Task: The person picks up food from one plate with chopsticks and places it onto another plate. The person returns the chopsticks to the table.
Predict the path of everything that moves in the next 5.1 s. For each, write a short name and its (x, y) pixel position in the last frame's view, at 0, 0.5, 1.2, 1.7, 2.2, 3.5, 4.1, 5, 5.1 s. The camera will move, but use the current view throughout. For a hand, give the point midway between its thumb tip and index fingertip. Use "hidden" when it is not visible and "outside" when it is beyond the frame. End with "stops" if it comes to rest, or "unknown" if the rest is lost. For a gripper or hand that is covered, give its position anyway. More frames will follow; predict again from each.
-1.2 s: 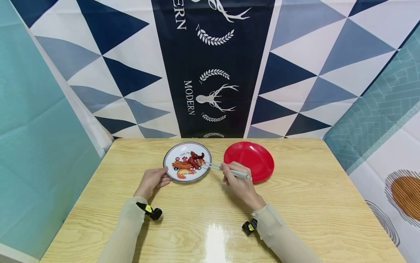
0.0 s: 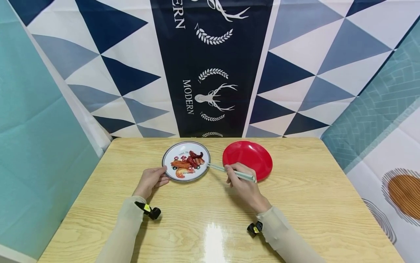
pair of pale green chopsticks: (230, 172) (235, 175) (239, 182) (235, 185) (233, 187) (229, 193) (225, 197) (222, 201) (222, 200)
right hand: (232, 171) (237, 176) (238, 183) (233, 190) (231, 192) (232, 197) (230, 202) (228, 207) (228, 207)

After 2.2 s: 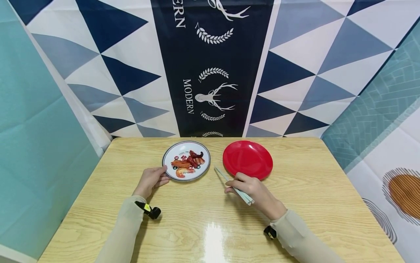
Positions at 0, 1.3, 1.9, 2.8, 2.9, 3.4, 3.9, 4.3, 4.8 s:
pair of pale green chopsticks: (233, 186) (230, 193) (225, 197) (222, 200) (222, 200) stops
right hand: (232, 192) (232, 196) (230, 202) (228, 207) (228, 206) (228, 205) (226, 208) (225, 208) (225, 203)

